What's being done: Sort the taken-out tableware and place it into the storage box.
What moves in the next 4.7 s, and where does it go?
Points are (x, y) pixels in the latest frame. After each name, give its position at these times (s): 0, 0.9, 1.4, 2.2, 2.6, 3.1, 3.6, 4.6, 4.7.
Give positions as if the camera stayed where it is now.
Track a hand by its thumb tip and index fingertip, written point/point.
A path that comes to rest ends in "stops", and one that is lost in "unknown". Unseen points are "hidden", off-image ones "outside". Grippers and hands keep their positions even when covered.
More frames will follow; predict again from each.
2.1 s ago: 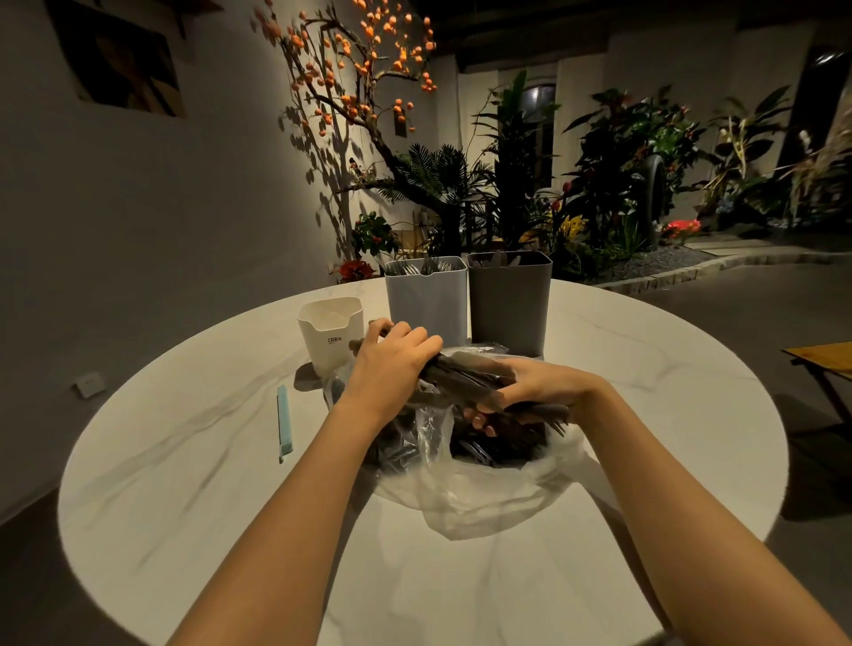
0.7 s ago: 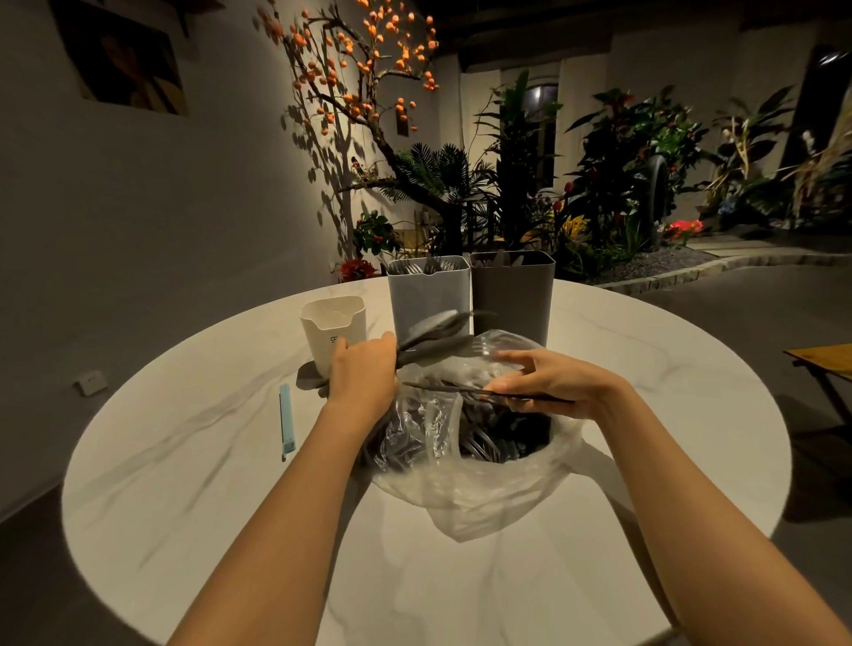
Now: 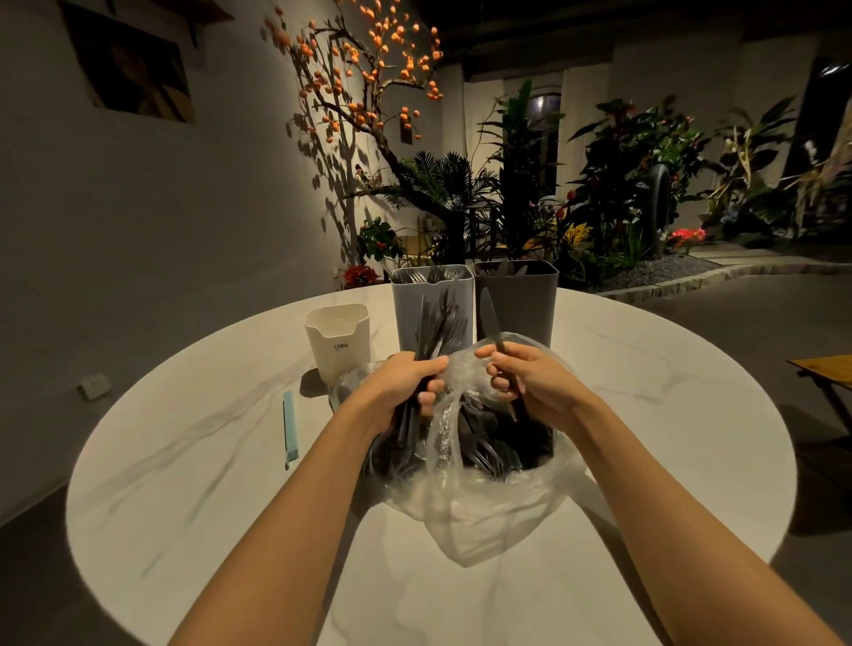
bunch of black plastic forks: (423, 362) (471, 344) (466, 334) (459, 323) (459, 323) (462, 323) (458, 329) (469, 300) (471, 308)
bunch of black plastic knives: (503, 357) (500, 358) (499, 343) (496, 307) (491, 302) (484, 324) (486, 335) (516, 274) (522, 267)
left hand: (450, 362)/(442, 377) (476, 328)/(489, 355) (475, 318)/(488, 342) (456, 300)/(474, 317) (455, 302)/(476, 319) (467, 319)/(465, 304) (460, 314)/(473, 326) (474, 286)/(482, 305) (471, 292)/(481, 312)
right hand: (491, 356)/(474, 359) (461, 306)/(459, 329) (469, 296)/(453, 324) (464, 293)/(468, 298) (470, 287)/(464, 300) (457, 302)/(454, 310) (479, 305)/(466, 311) (500, 243)/(493, 249) (511, 229)/(504, 235)

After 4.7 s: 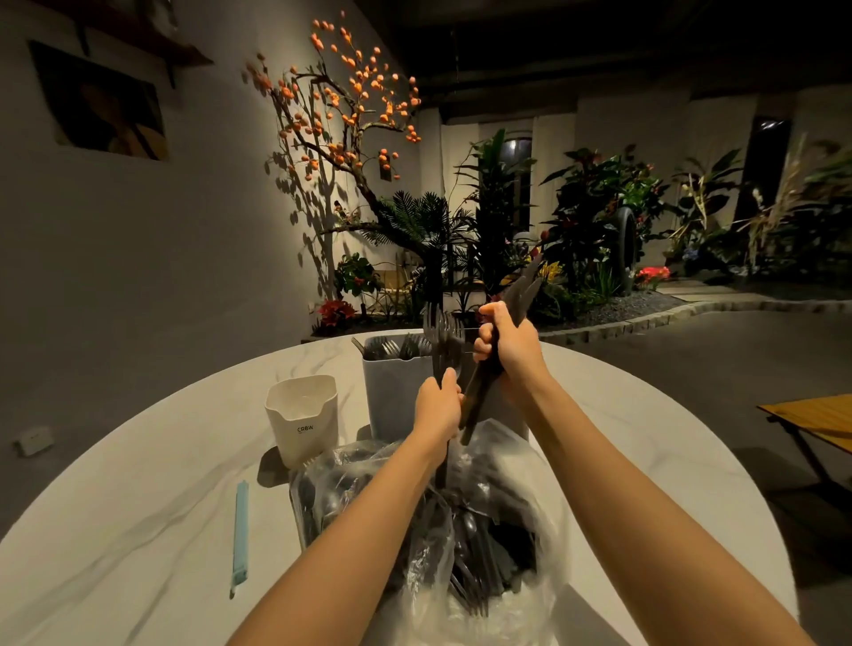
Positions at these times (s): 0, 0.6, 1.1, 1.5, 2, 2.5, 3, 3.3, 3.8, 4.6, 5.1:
bunch of black plastic forks: (446, 386) (458, 373) (439, 360) (454, 370) (452, 367) (458, 372) (448, 381) (429, 386) (404, 362) (435, 309) (409, 334)
bunch of black plastic knives: (499, 349) (502, 343) (531, 311) (491, 328) hidden hidden hidden hidden hidden hidden hidden
left hand: (447, 370)/(457, 391) (455, 353)/(473, 368) (434, 346)/(451, 363) (451, 353)/(465, 370) (448, 350)/(464, 366) (464, 357)/(473, 376) (464, 370)/(465, 388) (439, 359)/(445, 378) (408, 341)/(418, 355) (367, 330)/(385, 343) (367, 322)/(380, 322)
right hand: (487, 309)/(480, 316) (492, 322)/(478, 348) (532, 294)/(508, 313) (477, 323)/(502, 350) (476, 326)/(472, 321) (461, 299)/(461, 283) (445, 299)/(441, 276) (429, 311)/(424, 318) (387, 325)/(391, 330) (432, 278)/(421, 308) (390, 333)/(413, 343)

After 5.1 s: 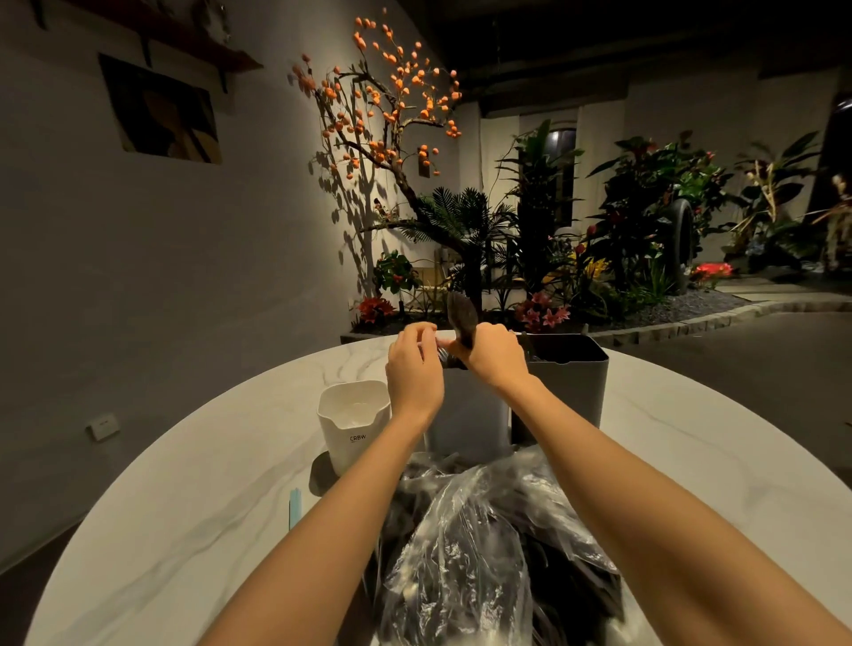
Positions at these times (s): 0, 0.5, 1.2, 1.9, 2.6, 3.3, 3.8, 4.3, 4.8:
clear plastic bag of cutlery: (493, 557) (493, 557) (493, 557) (493, 557) (493, 557) (507, 532) (510, 546) (509, 542) (513, 554)
left hand: (423, 328)/(436, 328) (475, 323)/(463, 297) (443, 335)/(449, 318) (463, 360)/(467, 364) (507, 459)/(511, 475) (500, 529)/(489, 436) (504, 525)/(491, 447) (484, 508)/(488, 456) (489, 498)/(491, 476)
right hand: (445, 339)/(469, 350) (462, 351)/(472, 348) (449, 367)/(460, 316) (470, 356)/(470, 355) (525, 434)/(524, 500) (569, 475)/(553, 464) (506, 500)/(546, 466) (508, 501)/(545, 516) (535, 508)/(543, 500)

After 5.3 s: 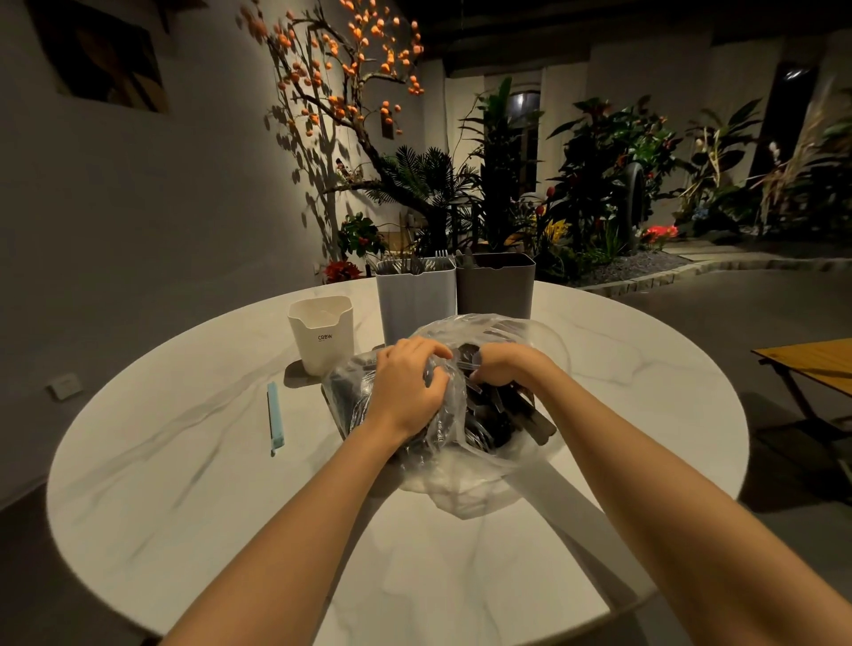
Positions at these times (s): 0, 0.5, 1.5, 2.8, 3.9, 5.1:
bunch of black plastic forks: (513, 401) (512, 409) (515, 390) (465, 348) (422, 351) (411, 358)
left hand: (441, 364)/(452, 358) (436, 384)/(427, 342) (424, 334)/(445, 358) (426, 315)/(449, 343) (402, 310)/(431, 323) (426, 315)/(427, 328)
right hand: (477, 374)/(481, 375) (468, 378)/(480, 392) (484, 381)/(484, 388) (439, 324)/(437, 353) (435, 347)/(427, 371) (446, 339)/(424, 353)

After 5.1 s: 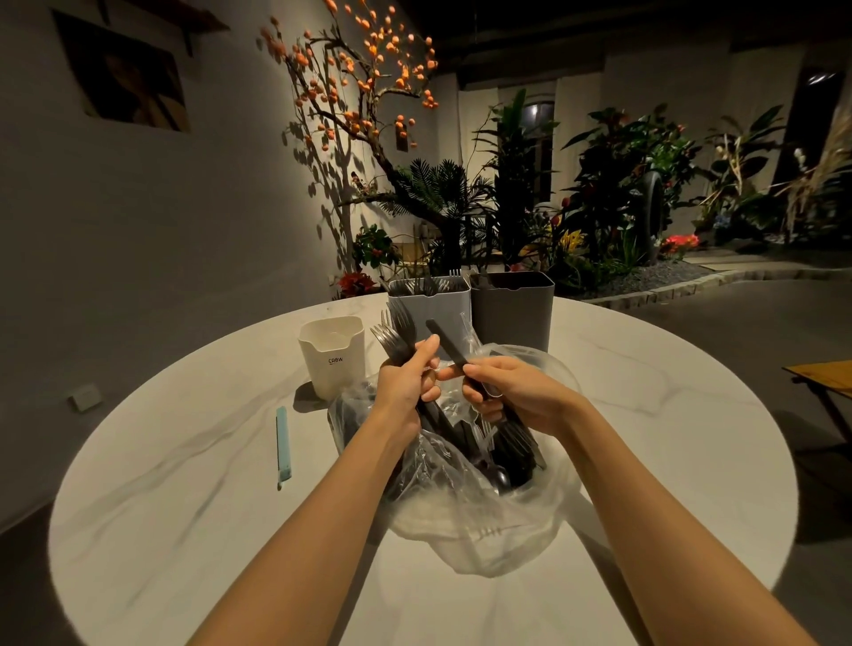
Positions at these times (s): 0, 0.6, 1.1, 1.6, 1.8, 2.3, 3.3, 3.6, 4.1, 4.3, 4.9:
bunch of black plastic forks: (423, 386) (399, 381) (409, 371) (411, 354) (417, 361) (433, 358) (410, 270) (405, 264) (401, 257) (405, 266) (420, 262)
small clear plastic spoons: (486, 378) (491, 336) (488, 320) (513, 293) (510, 288) (482, 282) (474, 278) (481, 261) stops
clear plastic bag of cutlery: (459, 461) (459, 461) (459, 461) (456, 464) (453, 461) (451, 450) (449, 430) stops
left hand: (439, 341)/(441, 355) (392, 338)/(400, 354) (410, 326)/(417, 338) (391, 320)/(412, 324) (405, 315)/(423, 323) (457, 312)/(471, 333) (409, 253)/(426, 252) (394, 242)/(424, 239) (397, 245)/(396, 245) (412, 256)/(411, 271) (440, 260)/(420, 284)
right hand: (461, 366)/(437, 381) (478, 354)/(460, 358) (469, 338)/(456, 337) (494, 303)/(491, 306) (487, 301)/(481, 307) (465, 296)/(460, 305) (462, 269)/(436, 284) (462, 264)/(443, 265) (468, 270)/(454, 287) (470, 271)/(462, 286) (468, 274)/(450, 276)

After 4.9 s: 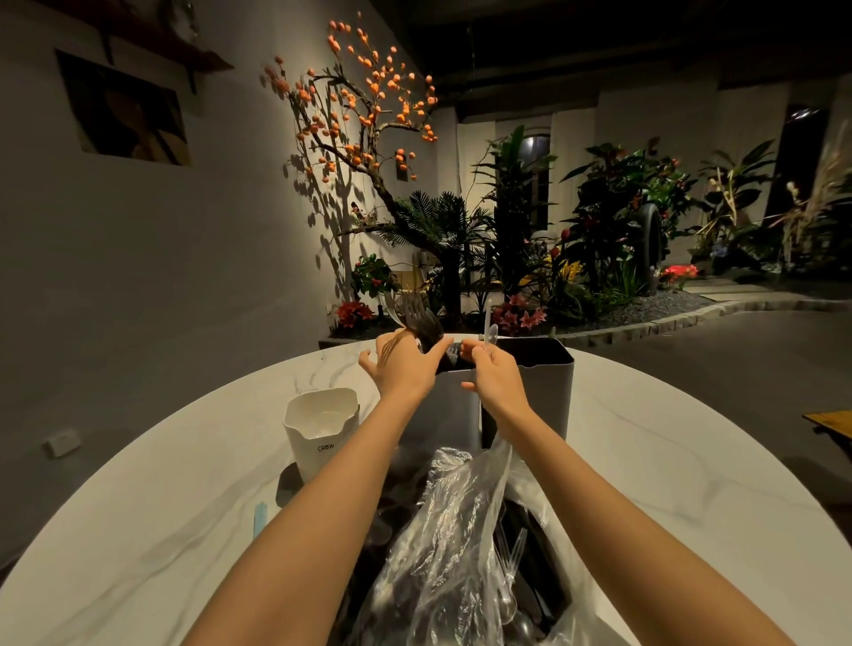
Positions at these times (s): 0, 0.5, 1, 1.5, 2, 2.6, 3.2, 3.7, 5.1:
bunch of black plastic forks: (423, 333) (418, 331) (433, 354) hidden hidden hidden hidden hidden hidden
small clear plastic spoons: (489, 336) (489, 335) (491, 336) (472, 345) (425, 367) (401, 371) (360, 414) (325, 373) hidden
clear plastic bag of cutlery: (459, 550) (460, 553) (460, 551) (461, 557) (461, 572) stops
left hand: (446, 331)/(423, 358) (433, 301)/(413, 288) (450, 349)/(426, 307) (441, 342)/(442, 328) (402, 338)/(401, 346) (391, 384)/(396, 392) (353, 374)/(362, 380) (299, 353)/(302, 350) (361, 369)/(373, 398)
right hand: (477, 349)/(457, 348) (478, 347)/(463, 340) (481, 347)/(465, 337) (460, 356)/(439, 369) (436, 371)/(428, 381) (424, 360)/(414, 371) (367, 385)/(358, 387) (335, 387)/(327, 396) (389, 376)/(380, 387)

